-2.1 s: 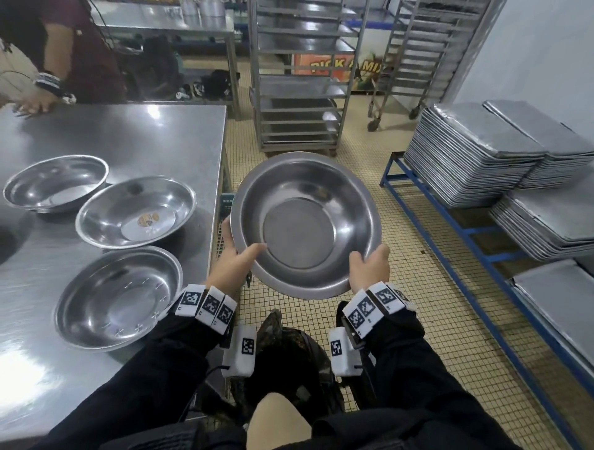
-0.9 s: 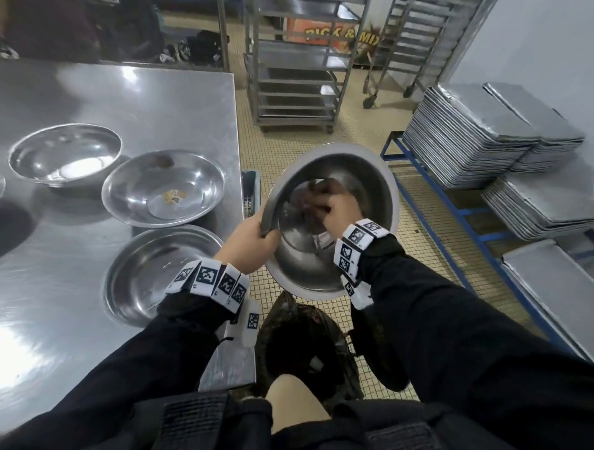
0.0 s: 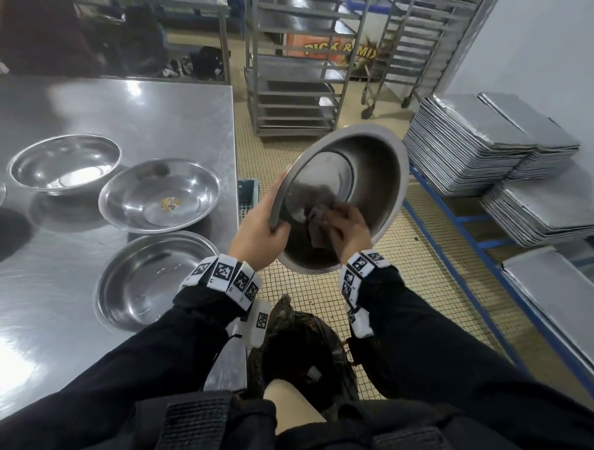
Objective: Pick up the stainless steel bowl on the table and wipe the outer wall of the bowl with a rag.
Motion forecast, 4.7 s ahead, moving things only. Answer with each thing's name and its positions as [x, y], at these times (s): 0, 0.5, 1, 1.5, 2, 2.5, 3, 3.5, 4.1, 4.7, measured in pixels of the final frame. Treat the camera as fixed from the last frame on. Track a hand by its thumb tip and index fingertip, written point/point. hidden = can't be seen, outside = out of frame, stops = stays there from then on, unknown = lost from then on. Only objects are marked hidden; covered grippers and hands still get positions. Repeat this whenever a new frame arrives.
large stainless steel bowl: [338, 198] [320, 179] [322, 175] [317, 180] [319, 187] [318, 155] [294, 173] [316, 188] [321, 183] [322, 168]
grey-purple rag: [319, 225] [332, 233] [293, 228] [291, 236] [380, 207] [375, 217] [358, 227] [327, 215] [380, 197] [385, 206]
left hand: [284, 220]/[290, 180] [276, 211]/[273, 178] [273, 204]/[280, 187] [272, 210]/[279, 191] [275, 216]/[281, 205] [305, 217]/[281, 194] [265, 216]/[269, 207] [275, 206]/[272, 188] [280, 210]/[280, 196] [291, 208]/[263, 177]
right hand: [325, 226]/[320, 218] [337, 225]/[339, 226] [303, 232]/[297, 223] [295, 240]/[287, 232] [367, 211]/[377, 208] [361, 209]/[369, 213] [348, 224]/[347, 223] [314, 235]/[315, 212] [353, 216]/[373, 191] [372, 205]/[378, 208]

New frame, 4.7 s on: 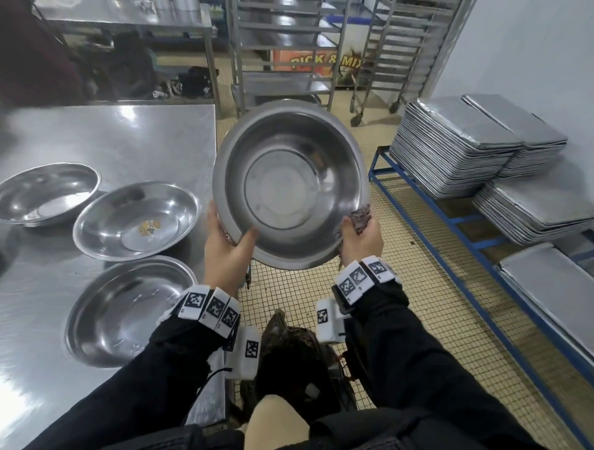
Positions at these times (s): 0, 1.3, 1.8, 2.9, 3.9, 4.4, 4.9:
large stainless steel bowl: [291, 185] [271, 211] [276, 212] [253, 188] [267, 190] [280, 214] [267, 168]
grey-purple rag: [359, 218] [288, 241] [344, 218] [322, 239] [303, 233] [353, 215] [338, 219]
left hand: [259, 228]/[230, 198] [223, 230]/[229, 231] [231, 237]/[237, 235] [224, 231]/[219, 211] [223, 225]/[231, 213] [232, 231]/[238, 222] [249, 226]/[247, 218]
right hand: [346, 218]/[353, 221] [275, 266]/[274, 249] [328, 232]/[345, 213] [315, 238]/[314, 238] [296, 251]/[300, 230] [340, 215]/[344, 220] [328, 214]/[327, 214]

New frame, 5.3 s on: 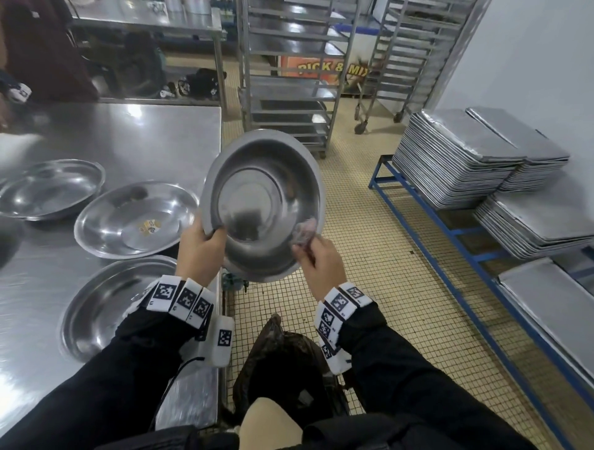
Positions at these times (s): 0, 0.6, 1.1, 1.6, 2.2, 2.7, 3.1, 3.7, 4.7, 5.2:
large stainless steel bowl: [263, 205] [273, 217] [280, 227] [289, 185] [257, 217] [273, 234] [267, 223] [269, 243] [272, 238] [270, 217]
grey-purple rag: [303, 233] [292, 249] [350, 218] [357, 223] [315, 237] [300, 239] [283, 266] [331, 206] [342, 213] [341, 236]
left hand: [224, 224]/[228, 216] [225, 230]/[230, 232] [231, 242]/[239, 238] [263, 232]/[239, 206] [217, 239]/[222, 232] [225, 237]/[228, 245] [215, 234]/[218, 241] [216, 247]/[224, 244] [218, 226]/[238, 228] [232, 238]/[241, 249]
right hand: [289, 249]/[290, 249] [282, 266]/[280, 248] [338, 231]/[347, 221] [343, 217]/[347, 216] [299, 250]/[305, 234] [292, 265]/[290, 240] [271, 281]/[265, 271] [327, 221]/[330, 209] [328, 216]/[332, 224] [327, 229]/[330, 234]

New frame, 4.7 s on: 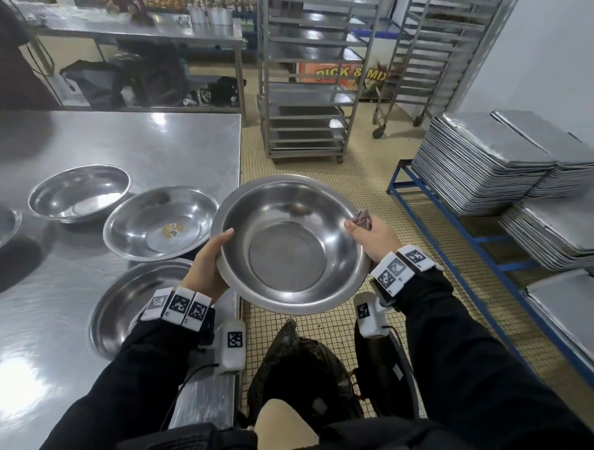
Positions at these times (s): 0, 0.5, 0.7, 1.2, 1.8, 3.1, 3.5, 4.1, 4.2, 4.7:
large stainless steel bowl: [291, 244] [288, 223] [290, 220] [280, 217] [278, 228] [280, 203] [280, 221] [289, 202] [296, 201] [283, 211]
grey-purple rag: [361, 220] [359, 243] [363, 238] [356, 238] [360, 226] [348, 241] [364, 229] [355, 237] [364, 236] [372, 215]
left hand: [238, 231]/[257, 233] [251, 244]/[260, 254] [242, 228]/[249, 232] [236, 236]/[255, 243] [218, 224]/[241, 220] [263, 249]/[271, 261] [214, 216]/[242, 212] [274, 246]/[281, 250] [256, 236]/[259, 231] [237, 231]/[253, 228]
right hand: [346, 222]/[350, 231] [345, 236]/[349, 241] [347, 235]/[351, 236] [340, 232]/[341, 235] [343, 225]/[345, 230] [332, 236]/[335, 236] [344, 228]/[346, 230] [338, 236]/[342, 236] [345, 236]/[349, 237] [355, 214]/[359, 209]

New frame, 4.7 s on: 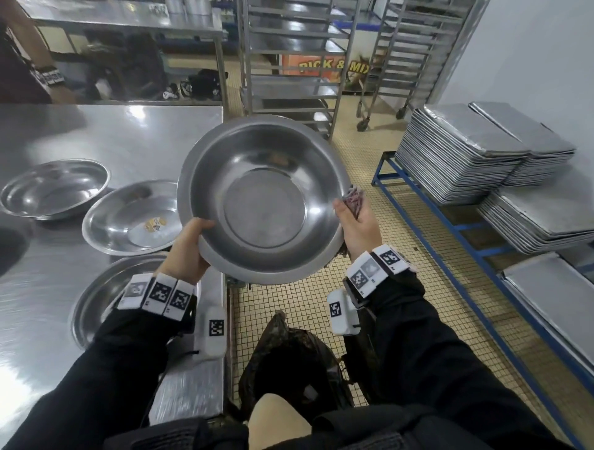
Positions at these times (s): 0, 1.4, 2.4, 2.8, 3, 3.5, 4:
large stainless steel bowl: [265, 199] [293, 191] [287, 197] [259, 201] [247, 215] [104, 306] outside
grey-purple rag: [353, 201] [287, 225] [280, 241] [310, 272] [310, 286] [207, 316] [62, 364]
left hand: [219, 220]/[236, 217] [245, 212]/[244, 187] [240, 221]/[230, 182] [225, 236]/[201, 207] [205, 249]/[185, 236] [18, 407]/[1, 408] outside
right hand: [336, 200]/[340, 196] [296, 226]/[287, 216] [285, 249]/[278, 239] [320, 259]/[313, 259] [317, 253]/[311, 262] [187, 333]/[192, 312] [15, 393]/[21, 367]

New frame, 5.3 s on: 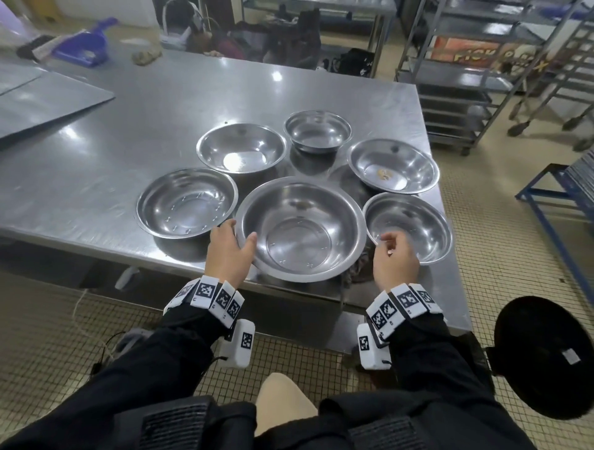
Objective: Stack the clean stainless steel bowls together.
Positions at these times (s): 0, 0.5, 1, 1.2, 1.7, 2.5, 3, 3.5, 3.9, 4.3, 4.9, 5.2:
large stainless steel bowl: [300, 228] [304, 276] [304, 276] [304, 276] [304, 276] [304, 276] [304, 276] [304, 276] [304, 276] [304, 276] [304, 276] hidden
shallow steel bowl with sticker: [241, 148] [241, 148] [240, 160] [237, 158] [256, 133] [295, 228] [296, 233] [296, 266] [296, 266] [296, 266] [296, 266] hidden
shallow steel bowl with sticker: [394, 166] [394, 166] [394, 166] [394, 166] [394, 166] [394, 166] [394, 166] [394, 166] [391, 166] [399, 150] [316, 198] [293, 232]
left hand: [254, 232]/[237, 222] [224, 150]/[222, 159] [213, 155]/[204, 156] [209, 157]/[204, 158] [219, 128]/[207, 117] [237, 234]/[226, 234] [264, 205]/[255, 201] [350, 161]/[344, 168] [356, 171]/[351, 177] [360, 155]/[357, 155] [259, 202]/[253, 204] [244, 237]/[234, 245]
right hand: [384, 245]/[380, 238] [307, 152]/[301, 151] [281, 151]/[282, 155] [276, 145]/[278, 150] [301, 128]/[308, 130] [343, 237]/[351, 226] [374, 219]/[376, 213] [443, 181]/[441, 179] [426, 179]/[428, 180] [437, 173]/[436, 171] [369, 216]/[370, 218] [352, 235]/[357, 232]

